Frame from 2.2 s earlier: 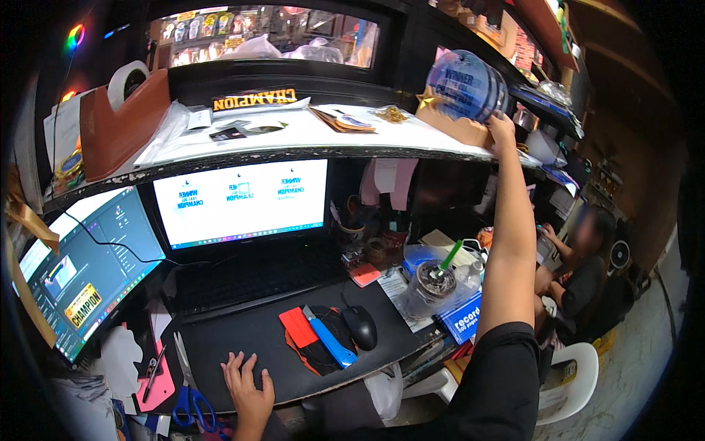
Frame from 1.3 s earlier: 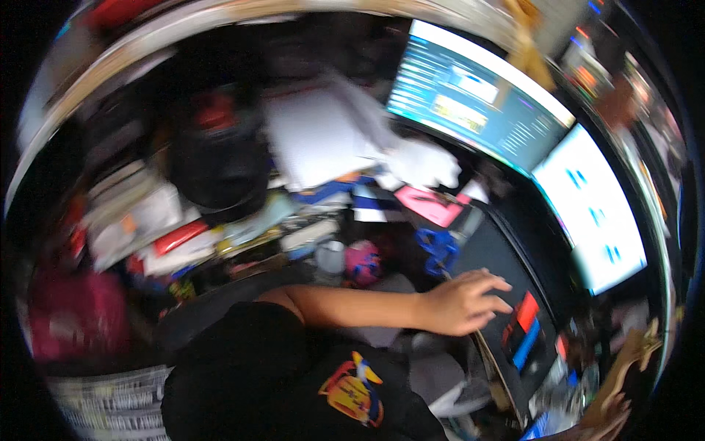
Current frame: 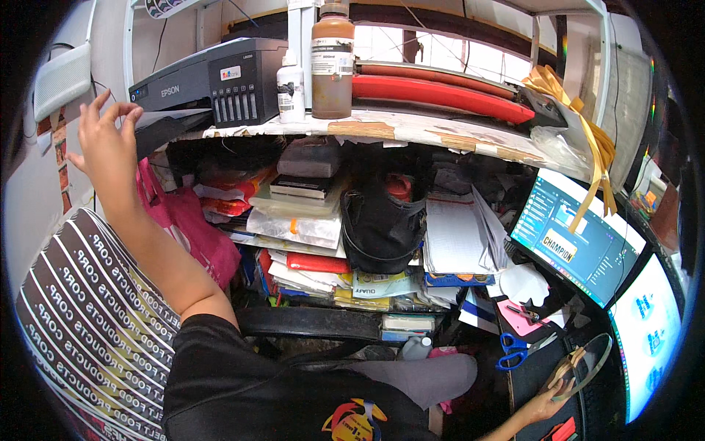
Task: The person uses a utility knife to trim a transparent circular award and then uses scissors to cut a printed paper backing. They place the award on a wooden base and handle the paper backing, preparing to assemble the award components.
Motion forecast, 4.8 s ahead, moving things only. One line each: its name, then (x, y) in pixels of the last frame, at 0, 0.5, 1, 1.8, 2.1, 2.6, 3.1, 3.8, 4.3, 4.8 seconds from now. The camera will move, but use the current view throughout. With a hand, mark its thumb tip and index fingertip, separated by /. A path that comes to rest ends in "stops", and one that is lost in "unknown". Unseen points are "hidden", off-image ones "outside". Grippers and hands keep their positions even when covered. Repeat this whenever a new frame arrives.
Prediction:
sheet printed with round blue champion design: (171, 116) (139, 106) (549, 238) (485, 377) (479, 379) (495, 315) (518, 295) (526, 308) (528, 305) (527, 301)
blue-handled scissors: (521, 351) (521, 351) (521, 351) (521, 351) (521, 351) (513, 381) (502, 411) (500, 379) stops
left hand: (132, 115)/(126, 108) (100, 66)/(93, 64) (594, 348)/(635, 279) (442, 304)/(457, 316) (439, 334)/(448, 327) (449, 286)/(451, 271) (478, 266)/(479, 253) (488, 272)/(489, 261) (487, 268)/(490, 257) (488, 266)/(488, 252)
right hand: (563, 381)/(573, 379) (564, 382)/(579, 390) (492, 357)/(447, 344) (527, 386)/(505, 361) (517, 360)/(503, 356) (509, 367)/(510, 378) (481, 423)/(487, 420) (487, 402)/(478, 387) (494, 400)/(480, 387) (478, 399)/(478, 387)

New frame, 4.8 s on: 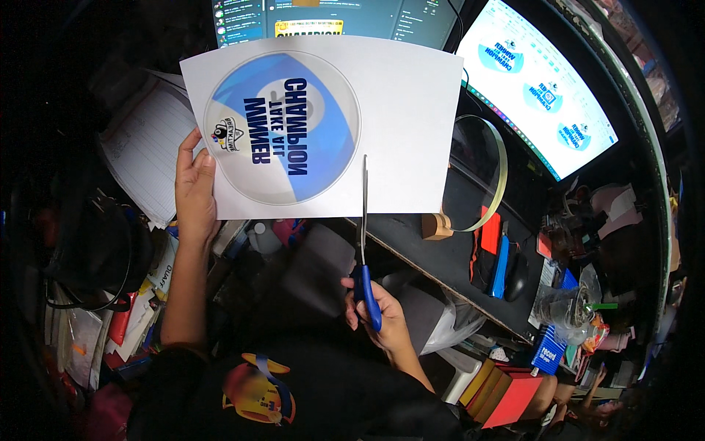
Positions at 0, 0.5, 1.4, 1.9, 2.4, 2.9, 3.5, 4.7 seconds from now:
sheet printed with round blue champion design: (314, 127) (333, 157) (320, 173) (316, 174) (307, 173) (289, 157) (290, 172) (356, 191)
blue-handled scissors: (365, 259) (373, 249) (366, 227) (371, 206) (367, 211) (436, 308) (515, 270) (505, 292)
narrow white paper offcut: hidden hidden hidden hidden (397, 196) (397, 196) (397, 196) (165, 78)
left hand: (212, 152)/(202, 128) (230, 169)/(225, 142) (231, 177)/(231, 150) (237, 179)/(240, 151) (243, 180)/(242, 152) (226, 173)/(223, 147) (223, 179)/(223, 150) (279, 240)/(283, 226)
right hand: (359, 305)/(345, 280) (374, 295)/(347, 268) (369, 268)/(349, 268) (376, 236)/(350, 227) (368, 231)/(357, 245) (428, 348)/(416, 288) (506, 286)/(525, 280) (205, 94)/(193, 81)

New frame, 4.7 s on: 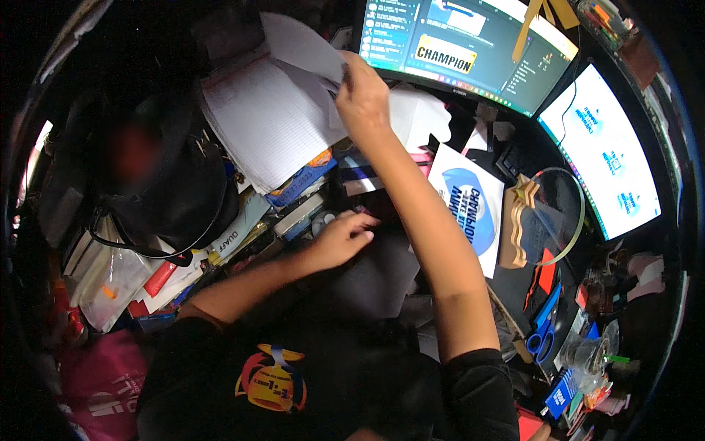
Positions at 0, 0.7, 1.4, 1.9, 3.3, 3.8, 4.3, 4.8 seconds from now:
sheet printed with round blue champion design: (468, 207) (468, 207) (468, 207) (468, 207) (466, 218) (523, 193) (437, 211) (465, 203)
glossy blank white sheet: hidden hidden hidden hidden (371, 273) (375, 220) (370, 203) (318, 279)
left hand: (371, 236)/(376, 223) (347, 197)/(349, 179) (360, 184)/(358, 163) (363, 181)/(357, 171) (351, 239)/(363, 222) (280, 192)/(290, 157) (358, 191)/(365, 178) (230, 229)/(239, 224)
right hand: (346, 77)/(339, 60) (363, 100)/(366, 84) (344, 186)/(349, 190) (370, 177)/(368, 178) (433, 274)/(438, 259) (545, 245)/(556, 246) (414, 271)/(416, 261) (396, 295)/(422, 270)

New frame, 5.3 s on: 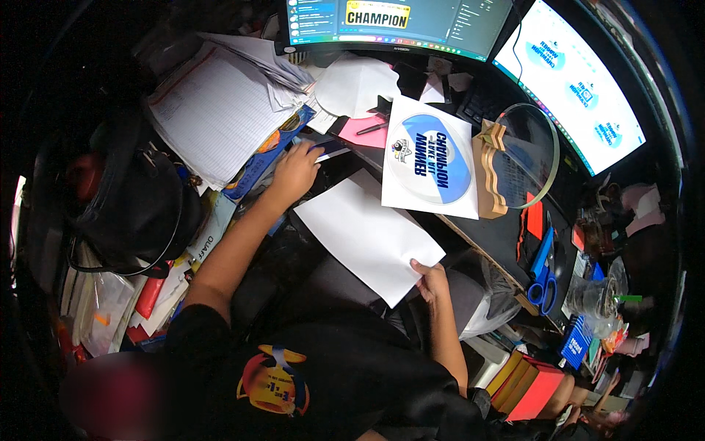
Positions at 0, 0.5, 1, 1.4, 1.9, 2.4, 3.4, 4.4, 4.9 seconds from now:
glossy blank white sheet: (369, 235) (357, 227) (367, 206) (364, 205) (345, 178) (343, 175) hidden hidden hidden
green plastic-wrapped paper pack: hidden hidden hidden hidden hidden hidden (230, 213) (240, 238) (222, 210)
left hand: (316, 167)/(317, 150) (317, 151)/(315, 147) (311, 155)/(315, 151) (309, 158)/(307, 148) (320, 149)/(320, 150) (324, 152)/(323, 152) (217, 217)/(206, 198) (186, 229)/(185, 213) (225, 236)/(212, 209)
right hand: (411, 260)/(413, 252) (412, 244)/(413, 234) (422, 226)/(423, 223) (422, 225)/(422, 224) (380, 173)/(380, 169) (379, 162)/(374, 161) (248, 218)/(246, 219) (270, 246)/(267, 245) (230, 216)/(223, 213)

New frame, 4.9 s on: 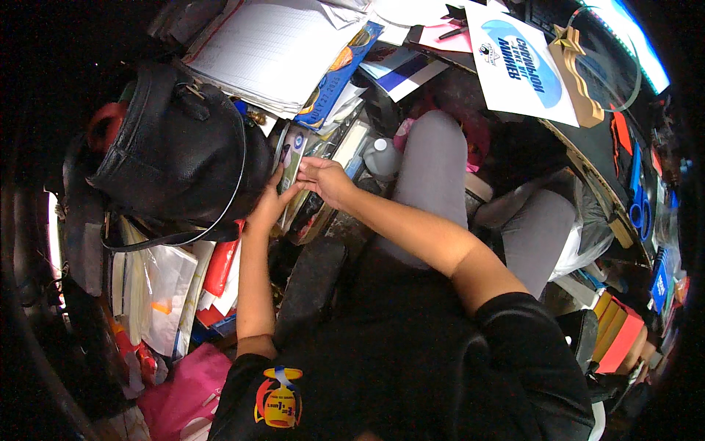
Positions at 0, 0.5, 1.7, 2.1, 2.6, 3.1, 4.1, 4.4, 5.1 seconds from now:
sheet printed with round blue champion design: (518, 64) (518, 64) (518, 64) (518, 64) (518, 64) (518, 64) (517, 62) (515, 56) (490, 87)
matte white backing sheet: hidden hidden hidden hidden hidden (312, 198) (390, 147) (369, 162) (537, 95)
left hand: (299, 187)/(279, 162) (296, 184)/(280, 166) (289, 179)/(279, 166) (286, 180)/(278, 165) (287, 187)/(308, 156) (258, 171)/(271, 138) (301, 146)/(297, 115) (268, 152)/(256, 119) (397, 80)/(398, 69)
right hand: (301, 164)/(292, 163) (301, 165)/(298, 165) (292, 167)/(285, 169) (293, 170)/(290, 174) (296, 174)/(302, 173) (328, 209)/(328, 215) (516, 120)/(519, 102) (516, 115)/(516, 105) (502, 185)/(498, 165)

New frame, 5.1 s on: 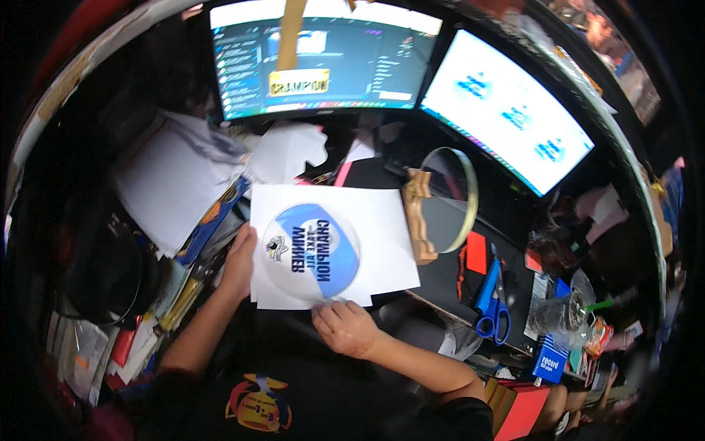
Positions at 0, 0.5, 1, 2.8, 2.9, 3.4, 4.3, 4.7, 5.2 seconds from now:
sheet printed with round blue champion design: (312, 249) (304, 246) (298, 239) (242, 198) (313, 169) (461, 113) (482, 112) (478, 108) (478, 115)
blue-handled scissors: (496, 309) (496, 309) (496, 309) (499, 294) (510, 305) (523, 335) (499, 312) stops
matte white backing sheet: (380, 237) (367, 256) (365, 243) (381, 187) (473, 195) (586, 190) (596, 215) (589, 220) (589, 224)
left hand: (254, 231)/(261, 217) (261, 235)/(266, 219) (257, 275)/(265, 259) (203, 254)/(212, 244) (256, 241)/(267, 229) (396, 172)/(407, 168) (422, 160)/(427, 158) stops
right hand: (320, 323)/(314, 309) (284, 192)/(281, 168) (274, 180)/(281, 185) (493, 319)/(502, 316) (486, 324)/(495, 321) (493, 353)/(495, 338) (460, 348)/(476, 306) (474, 348)/(469, 303) (469, 345)/(471, 303)

